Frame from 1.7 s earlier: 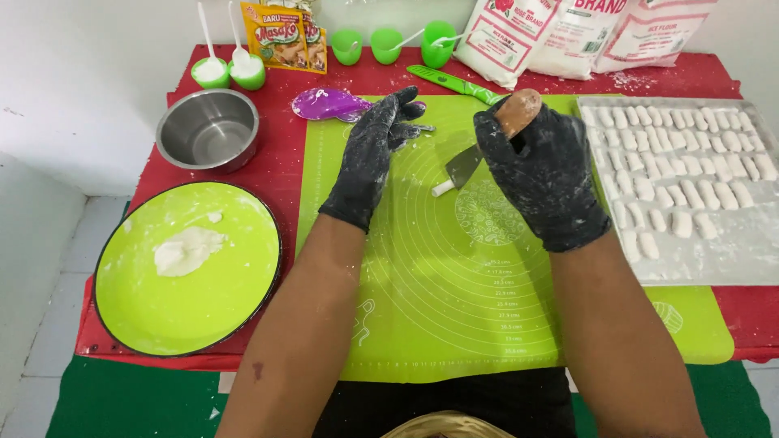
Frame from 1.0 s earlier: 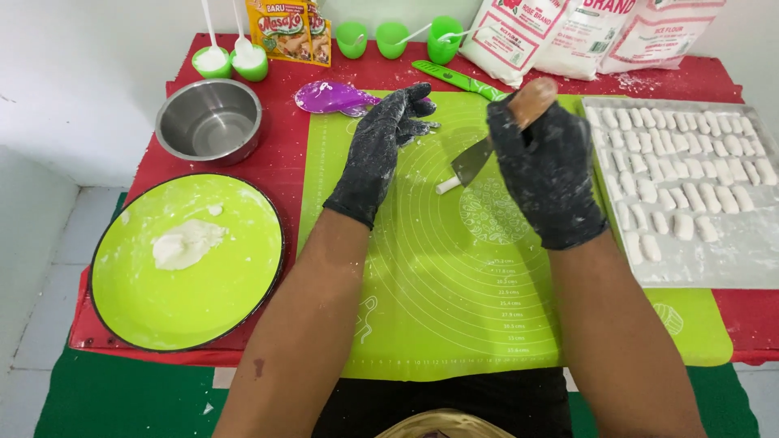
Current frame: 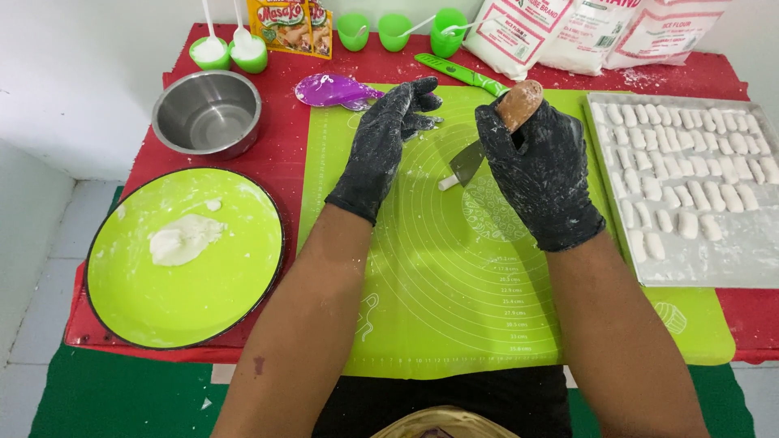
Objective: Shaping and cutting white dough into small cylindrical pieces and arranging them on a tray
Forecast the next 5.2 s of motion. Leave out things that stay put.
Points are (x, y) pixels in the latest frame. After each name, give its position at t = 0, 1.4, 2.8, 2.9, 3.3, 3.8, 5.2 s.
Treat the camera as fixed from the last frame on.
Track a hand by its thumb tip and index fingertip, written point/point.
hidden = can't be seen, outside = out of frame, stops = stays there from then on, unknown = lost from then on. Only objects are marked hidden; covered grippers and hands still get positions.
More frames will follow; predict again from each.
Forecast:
metal scraper with wooden handle: (492, 135) (541, 116) (546, 145) (545, 145) (545, 146) (539, 147) (526, 112)
small white dough cylinder: (452, 180) (452, 180) (452, 180) (452, 180) (459, 178) (458, 178) (461, 102)
left hand: (406, 92)/(431, 83) (410, 93)/(435, 84) (437, 190)/(447, 146) (437, 189)/(448, 145) (440, 192)/(449, 145) (440, 191)/(449, 142) (408, 81)/(447, 83)
right hand: (490, 111)/(502, 130) (550, 82)/(547, 106) (560, 147)/(555, 133) (558, 148)/(553, 134) (553, 150)/(553, 132) (551, 151)/(546, 134) (542, 124)/(534, 107)

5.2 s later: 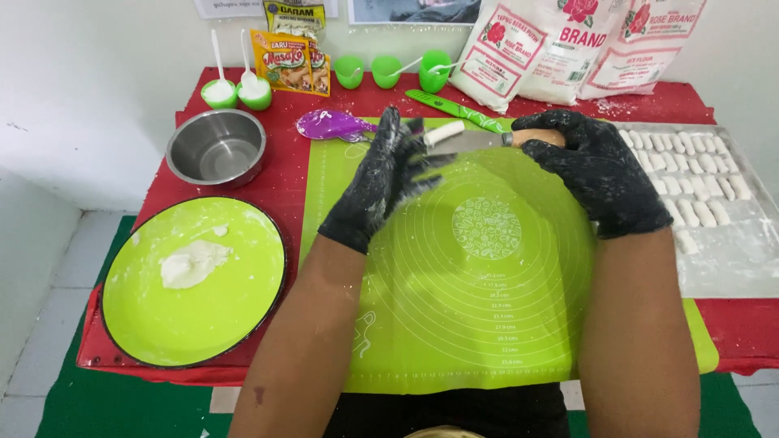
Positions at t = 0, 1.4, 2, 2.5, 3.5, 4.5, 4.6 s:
metal scraper with wooden handle: (503, 140) (486, 219) (485, 221) (484, 220) (492, 181) outside (749, 297)
small white dough cylinder: (444, 133) (456, 162) (457, 161) (460, 160) (450, 135) (736, 238) (717, 238)
left hand: (397, 116)/(433, 116) (498, 205)/(488, 215) (499, 208)/(490, 218) (496, 206)/(488, 218) (490, 174)/(490, 176) (559, 270)/(559, 241) (610, 294)/(621, 277)
right hand: (516, 151)/(510, 135) (455, 168)/(463, 155) (455, 166)/(462, 153) (457, 168)/(462, 149) (489, 154)/(499, 124) outside (765, 329)/(773, 298)

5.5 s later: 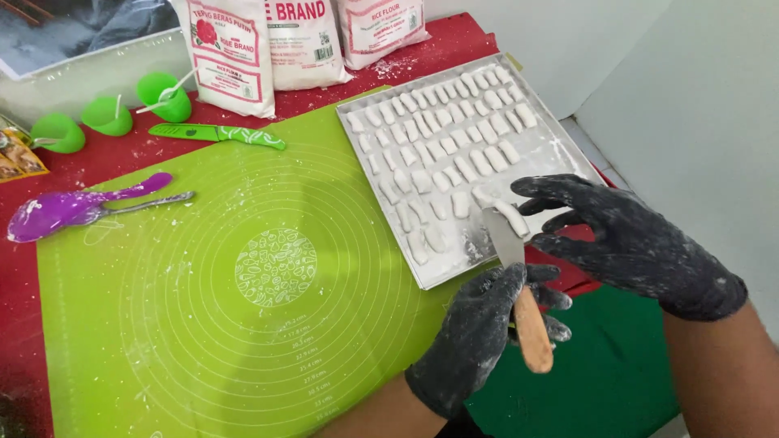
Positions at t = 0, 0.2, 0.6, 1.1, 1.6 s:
left hand: (533, 287)/(543, 282) (513, 292)/(526, 289) (515, 298)/(525, 287) (522, 291)/(536, 286) (525, 290)/(537, 284)
right hand: (548, 244)/(525, 193) (537, 241)/(506, 194) stops

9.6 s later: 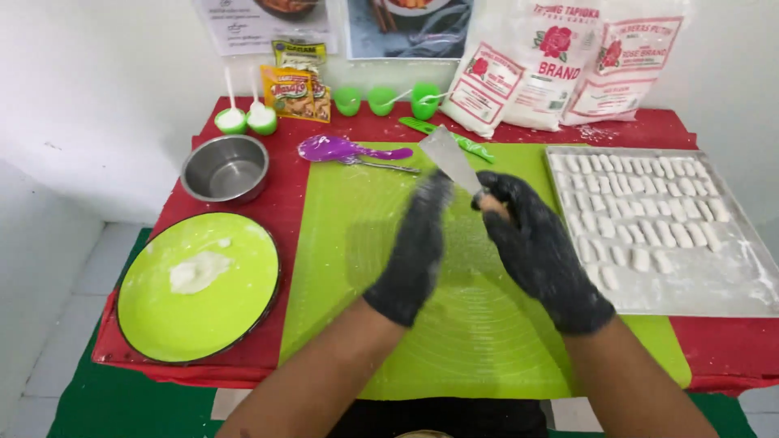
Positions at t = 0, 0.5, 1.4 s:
metal scraper with wooden handle: (478, 192) (423, 224) (442, 221)
left hand: (436, 229)/(429, 188) (421, 185)/(423, 162) (426, 179)/(441, 148)
right hand: (478, 202)/(479, 178) (422, 233)/(421, 217) (432, 220)/(446, 165)

